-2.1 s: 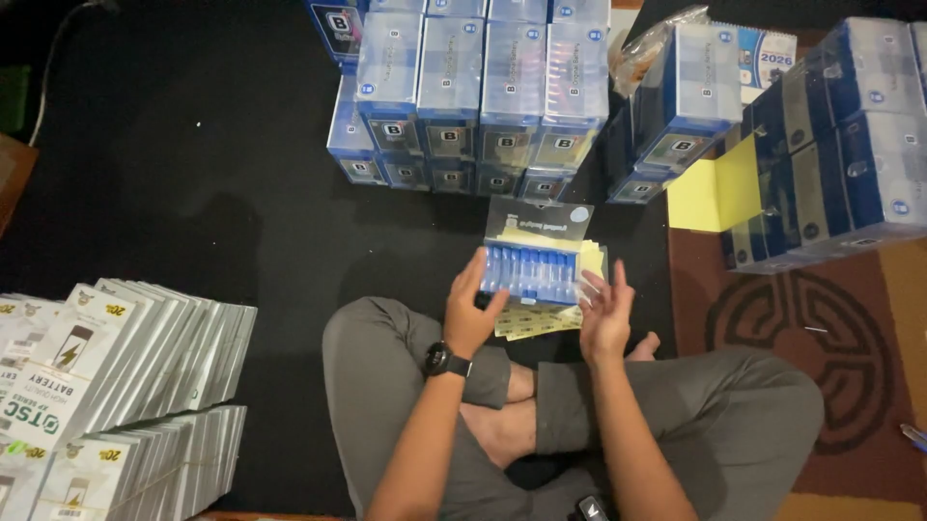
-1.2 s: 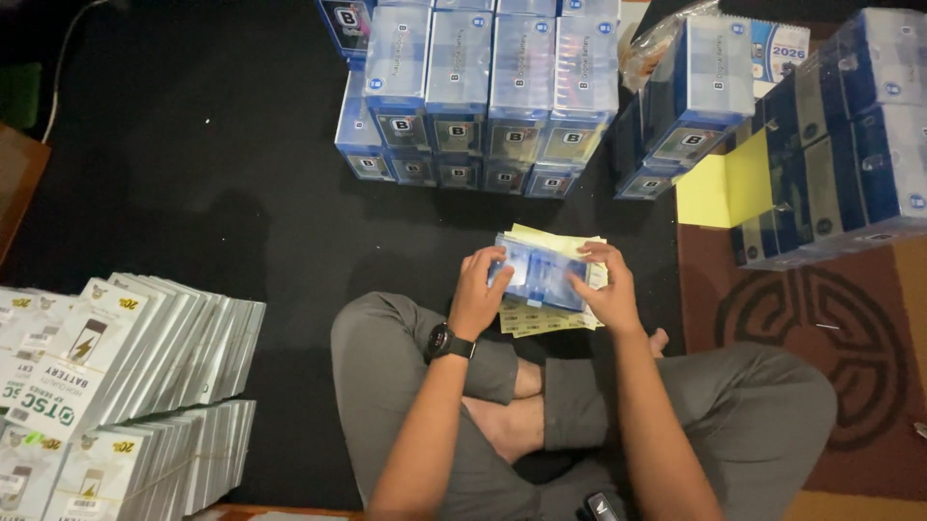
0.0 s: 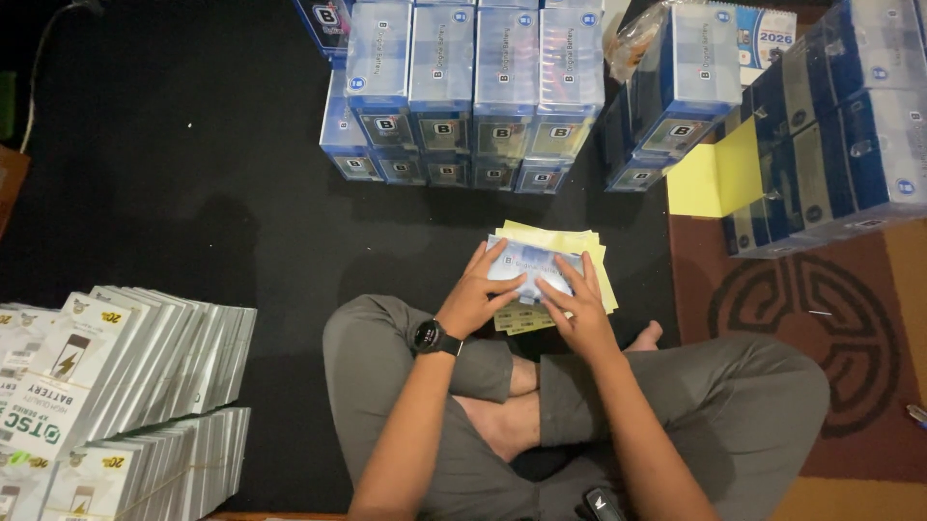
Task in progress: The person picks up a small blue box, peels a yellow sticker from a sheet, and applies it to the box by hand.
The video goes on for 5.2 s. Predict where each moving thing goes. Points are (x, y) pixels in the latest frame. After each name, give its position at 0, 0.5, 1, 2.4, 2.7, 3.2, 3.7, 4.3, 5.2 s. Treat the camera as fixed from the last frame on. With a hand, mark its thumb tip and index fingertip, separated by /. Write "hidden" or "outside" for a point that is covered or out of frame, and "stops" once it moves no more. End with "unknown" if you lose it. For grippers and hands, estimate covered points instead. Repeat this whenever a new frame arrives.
left hand: (518, 295)/(528, 279) (511, 305)/(527, 278) (519, 298)/(526, 276) (522, 294)/(526, 281) (521, 294)/(526, 281) (522, 296)/(527, 281) (523, 295)/(526, 280) (520, 292)/(517, 272) (518, 282)/(518, 255)
right hand: (544, 301)/(535, 283) (541, 316)/(529, 278) (531, 303)/(530, 279) (532, 301)/(530, 299) (530, 298)/(529, 296) (531, 298)/(535, 305) (531, 295)/(538, 303) (531, 298)/(540, 268) (544, 286)/(552, 250)

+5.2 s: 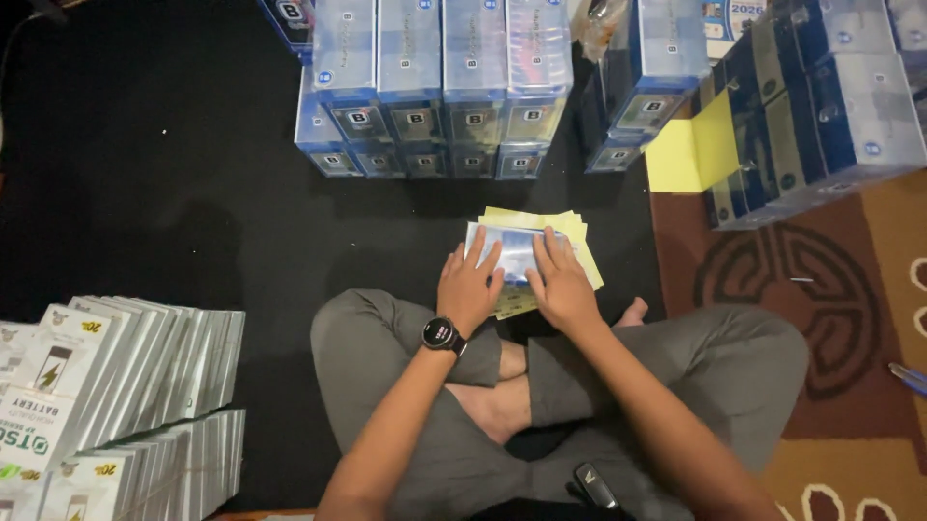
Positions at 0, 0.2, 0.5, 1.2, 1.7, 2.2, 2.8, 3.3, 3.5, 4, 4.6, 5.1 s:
small blue battery box: (513, 256) (513, 254) (516, 254) (516, 256) (524, 246) (578, 232) (707, 177) (703, 177) (710, 176) stops
small blue battery box: (320, 126) (320, 126) (320, 126) (320, 126) (320, 126) (320, 126) (320, 126) (320, 126) (320, 126) (320, 126) (320, 126) (326, 104)
left hand: (501, 271)/(499, 244) (501, 269)/(500, 241) (473, 253)/(455, 221) (478, 254)/(464, 255) (497, 266)/(480, 238) (557, 263)/(531, 245) (722, 191)/(666, 171) (717, 179)/(673, 166) (707, 187)/(684, 180) (503, 214)/(508, 203) (360, 209)/(360, 197) (365, 162)/(332, 124)
right hand: (527, 273)/(534, 236) (530, 272)/(539, 234) (551, 258)/(576, 226) (529, 289)/(552, 227) (538, 290)/(576, 233) (563, 274)/(632, 246) (697, 214)/(765, 205) (695, 220)/(745, 223) (689, 212)/(735, 219) (643, 264)/(674, 238) (517, 302)/(515, 275) (454, 295)/(448, 300)

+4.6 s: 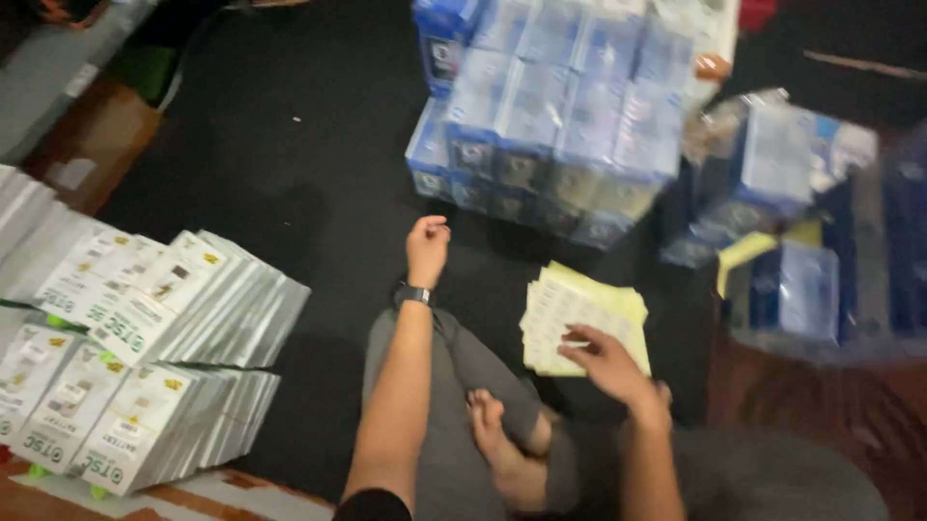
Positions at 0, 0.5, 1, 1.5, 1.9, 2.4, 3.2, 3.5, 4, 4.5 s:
small blue battery box: (429, 148) (446, 138) (432, 135) (424, 184) (430, 234) (584, 272) (582, 288) stops
left hand: (442, 230)/(445, 220) (458, 193)/(442, 155) (454, 183)/(438, 162) (441, 220)/(428, 207) (437, 259)/(421, 243) (546, 297)/(546, 268) (546, 321)/(556, 287) (559, 322)/(574, 288) stops
right hand: (561, 350)/(564, 327) (496, 333)/(488, 336) (493, 325)/(485, 329) (505, 335)/(496, 336) (511, 348)/(503, 344) (603, 314)/(652, 273) (586, 320)/(632, 269) (578, 323)/(584, 307) stops

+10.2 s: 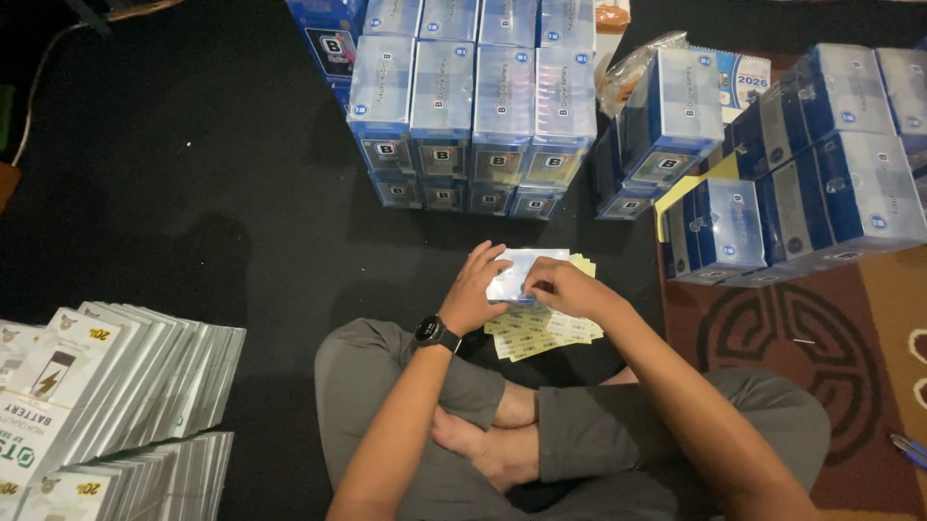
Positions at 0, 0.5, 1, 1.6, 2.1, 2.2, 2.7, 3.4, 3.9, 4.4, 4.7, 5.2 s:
right hand: (531, 292)/(526, 292) (528, 296)/(525, 292) (524, 303)/(526, 297) (526, 300)/(526, 291) (530, 300)/(523, 296) (530, 302)/(524, 295) (526, 311)/(524, 300) (523, 308)/(525, 302) (524, 312)/(527, 314) (533, 310)/(531, 300) (530, 316)/(530, 313) (519, 315)/(520, 303)

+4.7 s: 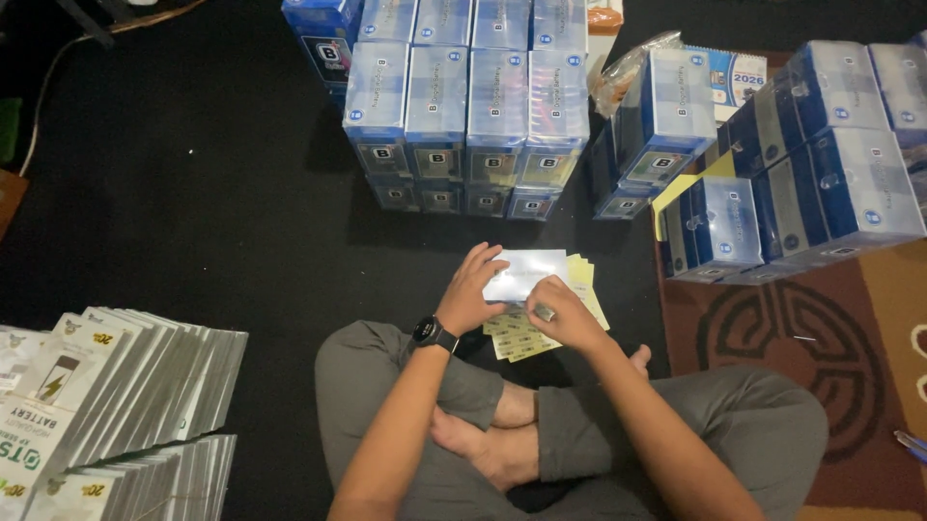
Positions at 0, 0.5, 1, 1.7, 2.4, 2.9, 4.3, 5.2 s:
right hand: (527, 315)/(527, 312) (516, 314)/(518, 302) (516, 308)/(518, 310) (510, 310)/(517, 309) (515, 307)/(514, 302) (512, 306)/(514, 305) (535, 299)/(538, 283) (520, 300)/(518, 278)

